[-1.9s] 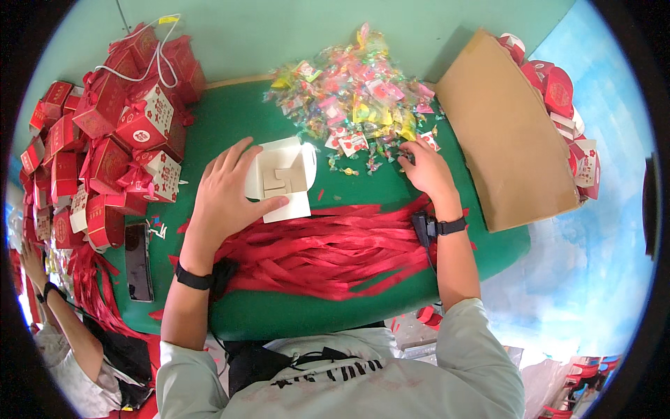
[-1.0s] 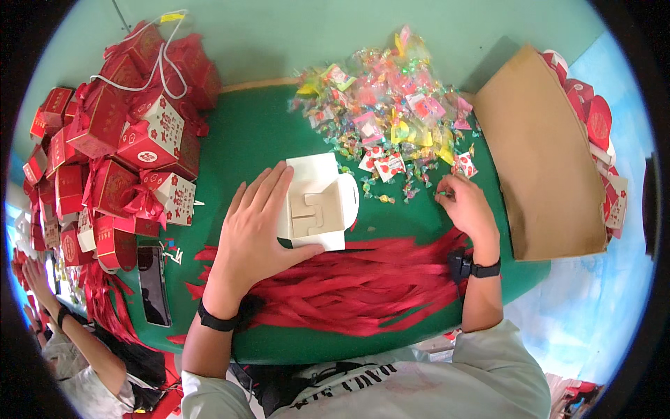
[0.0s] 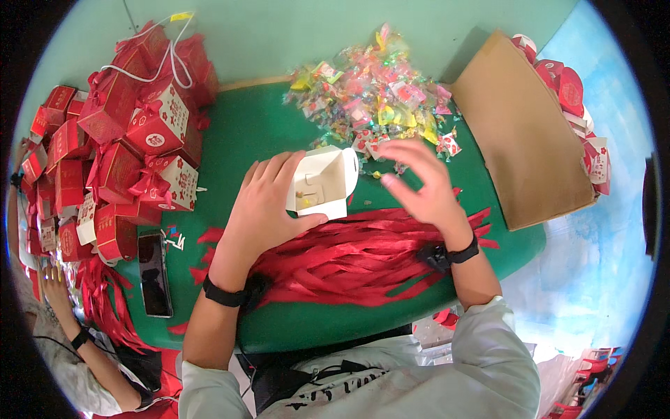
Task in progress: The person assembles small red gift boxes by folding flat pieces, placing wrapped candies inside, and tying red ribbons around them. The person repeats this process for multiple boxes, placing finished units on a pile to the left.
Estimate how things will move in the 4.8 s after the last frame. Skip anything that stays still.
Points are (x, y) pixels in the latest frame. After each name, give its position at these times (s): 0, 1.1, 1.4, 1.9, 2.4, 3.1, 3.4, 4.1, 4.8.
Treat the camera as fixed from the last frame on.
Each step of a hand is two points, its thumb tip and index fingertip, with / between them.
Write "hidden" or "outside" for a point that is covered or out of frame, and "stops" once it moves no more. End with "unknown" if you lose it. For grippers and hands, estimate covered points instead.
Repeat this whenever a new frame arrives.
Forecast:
small pink wrapped candy: hidden (343, 192) (307, 200) (308, 200) (307, 202) (307, 200) (306, 201) hidden hidden
small yellow wrapped candy: (375, 175) (375, 175) (375, 175) (432, 148) (321, 192) (321, 192) hidden hidden hidden
small green wrapped candy: hidden hidden (424, 203) (424, 203) (424, 203) (423, 157) hidden hidden hidden
right hand: (386, 176)/(382, 153) (369, 188)/(362, 161) (393, 164)/(391, 152) (420, 159)/(423, 150) (424, 180)/(431, 165) (420, 162)/(429, 155) (400, 149)/(403, 143) (409, 156)/(418, 146) (413, 142)/(414, 134)

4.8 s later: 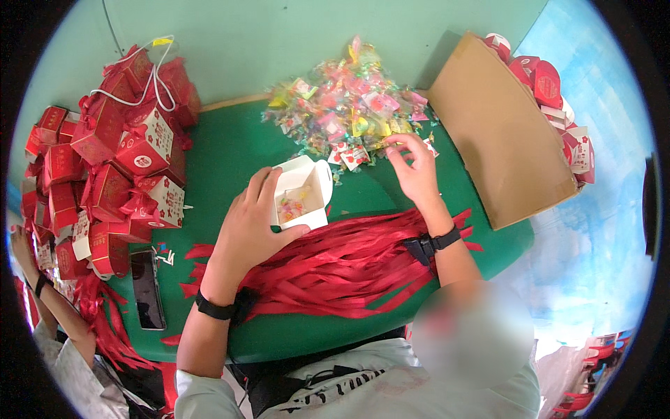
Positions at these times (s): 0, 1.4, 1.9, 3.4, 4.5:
left hand: (300, 228)/(275, 169) (303, 229)/(279, 171) (299, 230)/(277, 171) (305, 249)/(281, 164) (281, 200)/(255, 157)
right hand: (388, 151)/(387, 143) (377, 179)/(386, 173) (380, 160)/(381, 150) (334, 203)/(328, 168) (330, 222)/(311, 194)

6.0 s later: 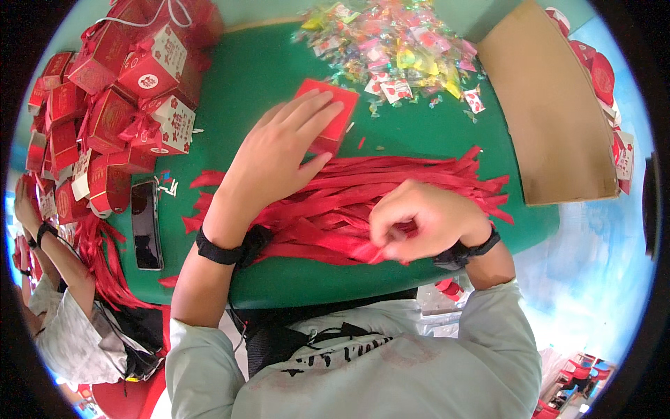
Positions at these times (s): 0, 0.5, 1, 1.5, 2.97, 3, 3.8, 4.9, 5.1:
red ribbon: (377, 247) (408, 140) (380, 178) (380, 123) (424, 108) (422, 104) (371, 108) (335, 103) (338, 103)
left hand: (322, 156)/(339, 101) (336, 150)/(336, 86) (338, 169)/(341, 157) (324, 154)/(322, 146) (320, 139)/(307, 85) (321, 143)/(307, 83) (320, 136)/(302, 94) (307, 119)/(303, 78) (309, 120)/(290, 84)
right hand: (389, 253)/(395, 241) (433, 137)/(407, 119) (430, 187)/(418, 194) (389, 124)/(375, 111) (416, 68)/(395, 97) (415, 69)/(393, 97) (352, 89)/(367, 101) (327, 92)/(329, 92) (329, 88)/(340, 99)

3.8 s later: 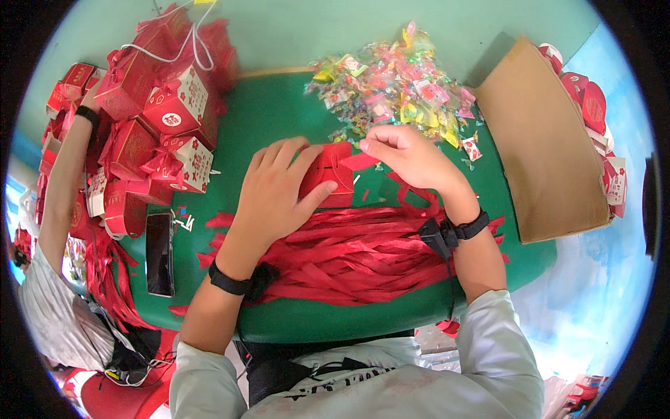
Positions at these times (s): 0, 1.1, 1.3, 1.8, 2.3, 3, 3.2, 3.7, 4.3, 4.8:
red ribbon: (377, 162) (345, 157) (348, 157) (350, 161) stops
left hand: (330, 187)/(316, 148) (319, 172)/(318, 135) (321, 173)/(305, 138) (299, 162)/(302, 138) (303, 161)/(302, 138) (303, 165)/(305, 140) stops
right hand: (360, 145)/(373, 155) (338, 148)/(339, 147) (340, 144)/(349, 153) (337, 148)/(345, 159) (340, 151)/(348, 160) stops

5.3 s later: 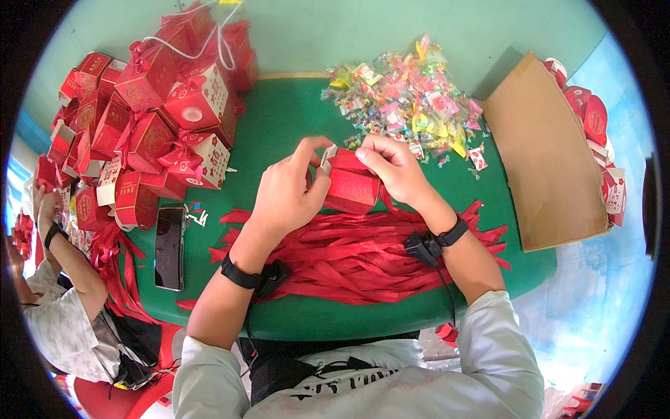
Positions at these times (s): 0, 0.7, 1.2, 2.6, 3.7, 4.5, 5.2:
red ribbon: (364, 168) (364, 168) (362, 167) (350, 169) (376, 176) (341, 173) (345, 173)
left hand: (322, 171)/(326, 145) (322, 170)/(326, 145) (321, 161)/(324, 145) (319, 153)/(320, 163) (315, 161)/(306, 137) (312, 152)/(307, 160) (320, 169)/(309, 175)
right hand: (355, 152)/(363, 167) (355, 153)/(361, 164) (352, 155)/(359, 162) (348, 161)/(350, 168) (381, 153)/(379, 147) (355, 180)/(385, 158) (361, 173)/(382, 164)

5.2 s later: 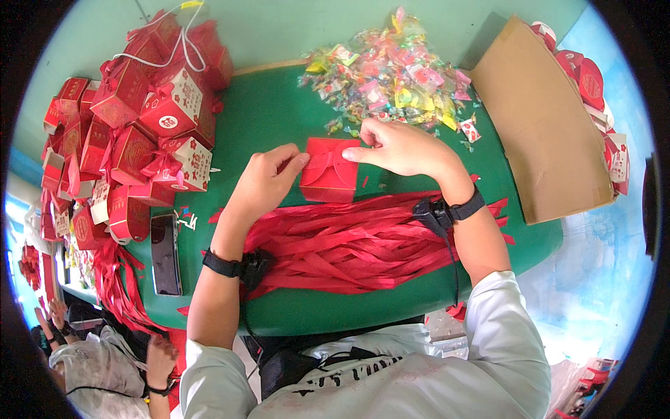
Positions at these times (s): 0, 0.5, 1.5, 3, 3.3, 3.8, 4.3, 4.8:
red ribbon: (330, 158) (330, 158) (327, 160) (321, 156) (319, 157) (312, 173) (319, 152) (322, 156)
left hand: (303, 157)/(294, 165) (296, 161)/(292, 172) (310, 153)/(300, 154) (304, 150)/(293, 160) (302, 152)/(295, 154) (284, 178)/(276, 179) (302, 158)/(302, 152) (307, 163)/(310, 153)
right hand: (346, 157)/(369, 145) (355, 147)/(359, 158) (340, 147)/(346, 135) (331, 152)/(349, 150) (330, 151)/(340, 144) (329, 153)/(339, 148) (326, 156)/(332, 147) (338, 157)/(342, 151)

